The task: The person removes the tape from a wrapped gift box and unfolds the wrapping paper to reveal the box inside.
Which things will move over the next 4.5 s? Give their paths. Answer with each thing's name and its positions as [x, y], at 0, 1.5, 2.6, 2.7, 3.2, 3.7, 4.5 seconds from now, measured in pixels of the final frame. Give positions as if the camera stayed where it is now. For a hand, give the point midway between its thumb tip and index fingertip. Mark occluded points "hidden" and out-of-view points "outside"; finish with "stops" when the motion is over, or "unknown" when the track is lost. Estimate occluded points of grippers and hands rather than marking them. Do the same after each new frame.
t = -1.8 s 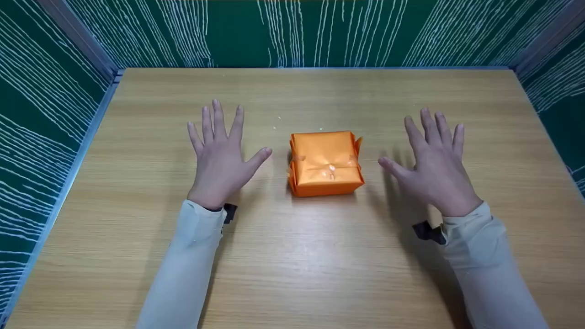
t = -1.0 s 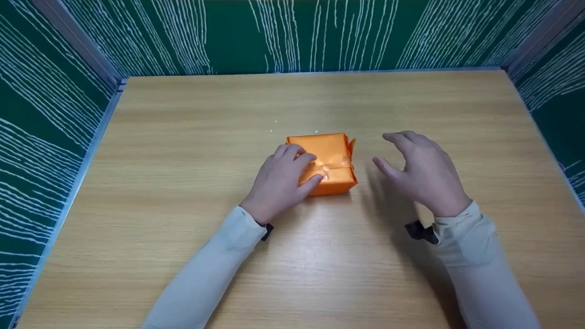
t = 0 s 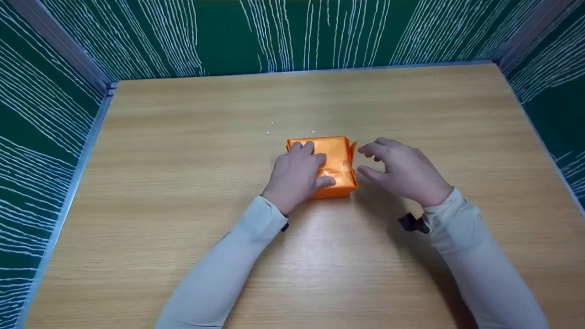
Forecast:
right hand: [370, 161] [352, 167] stops

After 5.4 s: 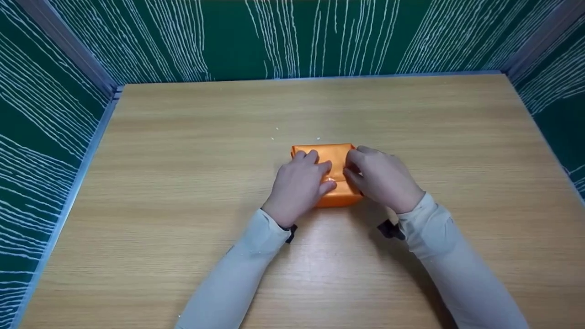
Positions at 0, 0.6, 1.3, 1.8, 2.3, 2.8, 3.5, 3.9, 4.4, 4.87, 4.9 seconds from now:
right hand: [358, 171] [357, 170] [360, 173] [363, 172] [364, 170] [367, 166] [364, 172] [364, 169] [370, 168] [381, 158] [382, 155]

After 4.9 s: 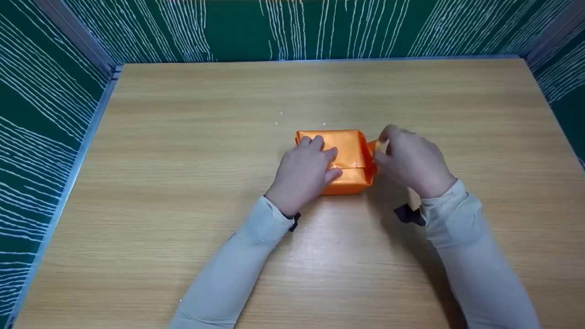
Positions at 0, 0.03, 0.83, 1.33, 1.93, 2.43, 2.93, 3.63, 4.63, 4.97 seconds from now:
left hand: [350, 163] [350, 163] [350, 161] [345, 163] [335, 159] [323, 155] [316, 156] [314, 150] [320, 158] [319, 159]
right hand: [390, 146] [391, 143] [355, 175] stops

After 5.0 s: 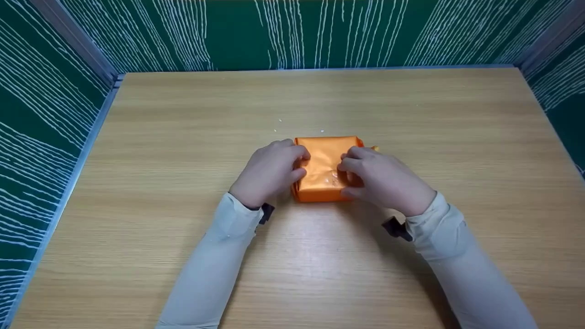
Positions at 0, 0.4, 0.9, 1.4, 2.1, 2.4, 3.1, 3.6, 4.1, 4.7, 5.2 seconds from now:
left hand: [316, 165] [316, 167] [318, 164] [317, 165] [309, 159] [307, 155] [314, 165] [313, 161] [313, 160] [306, 159] [309, 154]

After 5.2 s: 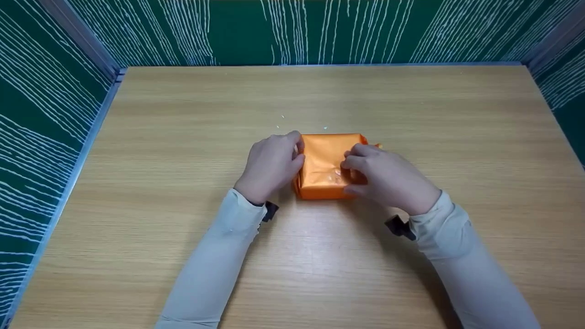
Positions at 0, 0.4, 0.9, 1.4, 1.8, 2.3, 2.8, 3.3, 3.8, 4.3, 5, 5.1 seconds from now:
left hand: [312, 152] [314, 152] [309, 148] [301, 151] [293, 150] [290, 149] [339, 159] [339, 169] stops

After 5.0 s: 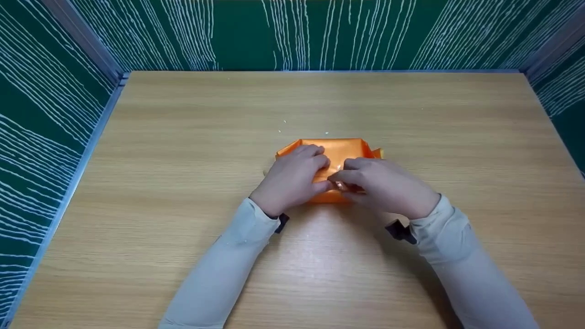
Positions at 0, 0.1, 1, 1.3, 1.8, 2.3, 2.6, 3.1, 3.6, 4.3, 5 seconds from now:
right hand: [351, 191] [351, 192] [347, 190] [349, 192] [352, 193] [351, 191] [351, 193] [347, 188] [350, 183] [355, 179] [353, 179]

